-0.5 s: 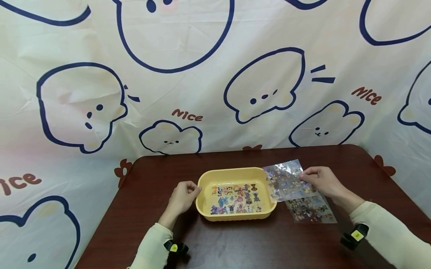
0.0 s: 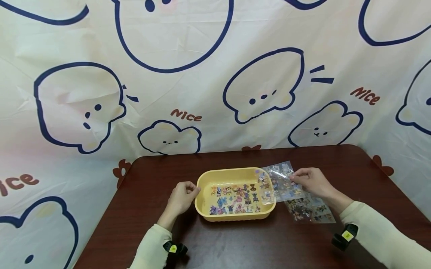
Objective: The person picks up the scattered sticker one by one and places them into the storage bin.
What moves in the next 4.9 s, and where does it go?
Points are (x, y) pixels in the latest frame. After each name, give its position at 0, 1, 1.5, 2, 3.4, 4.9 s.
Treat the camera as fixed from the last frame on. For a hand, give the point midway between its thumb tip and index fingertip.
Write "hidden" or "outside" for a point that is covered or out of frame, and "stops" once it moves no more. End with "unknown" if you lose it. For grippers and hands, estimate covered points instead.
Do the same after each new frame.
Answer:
clear cartoon sticker sheet: (278, 182) (265, 185) (259, 186) (254, 186) (244, 196) (240, 199)
right hand: (285, 178) (273, 180) (267, 182) (262, 182) (253, 186) (252, 188)

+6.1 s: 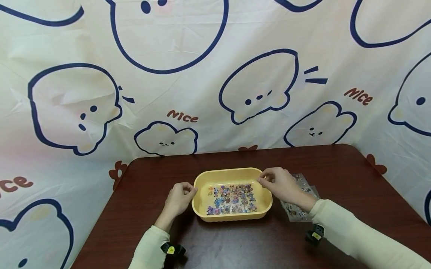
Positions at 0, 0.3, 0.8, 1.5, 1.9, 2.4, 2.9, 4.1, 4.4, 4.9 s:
right hand: (254, 180) (256, 178) (261, 176) (270, 175) (274, 177) (279, 178) (285, 178) (298, 189) stops

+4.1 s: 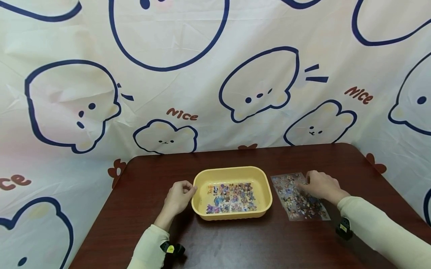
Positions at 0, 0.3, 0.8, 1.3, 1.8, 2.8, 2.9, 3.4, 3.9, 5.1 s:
clear cartoon sticker sheet: (298, 196) (298, 196) (298, 195) (298, 195) (297, 194) (297, 192) (297, 192) (297, 192) (300, 191) (300, 185)
right hand: (298, 188) (298, 190) (300, 189) (302, 189) (300, 191) (302, 187) (302, 187) (303, 187) (305, 184) (305, 178)

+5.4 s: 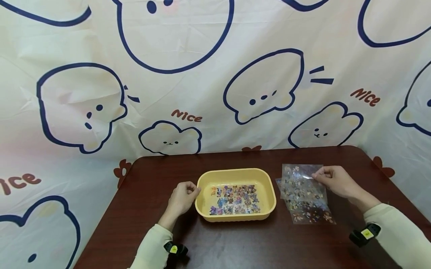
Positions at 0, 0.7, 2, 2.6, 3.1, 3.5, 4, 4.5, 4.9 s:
clear cartoon sticker sheet: (303, 183) (295, 179) (278, 183) (270, 184) (264, 186) (258, 187) (250, 189) (245, 191) (243, 193)
right hand: (309, 177) (302, 174) (282, 178) (275, 179) (269, 180) (263, 179) (255, 182) (249, 183) (246, 184)

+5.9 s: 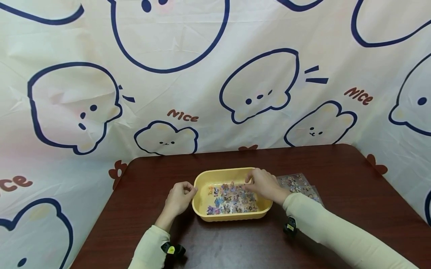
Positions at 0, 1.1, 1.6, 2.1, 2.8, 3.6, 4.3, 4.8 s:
right hand: (239, 186) (234, 189) (239, 193) (235, 192) (238, 185) (247, 182) (255, 180) (263, 177)

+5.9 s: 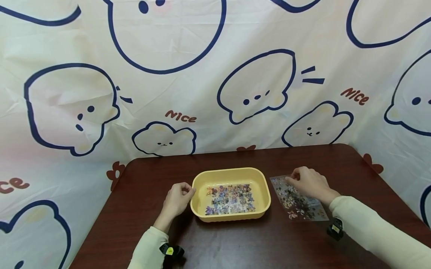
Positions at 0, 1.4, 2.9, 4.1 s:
right hand: (284, 181) (297, 191) (301, 186) (303, 183)

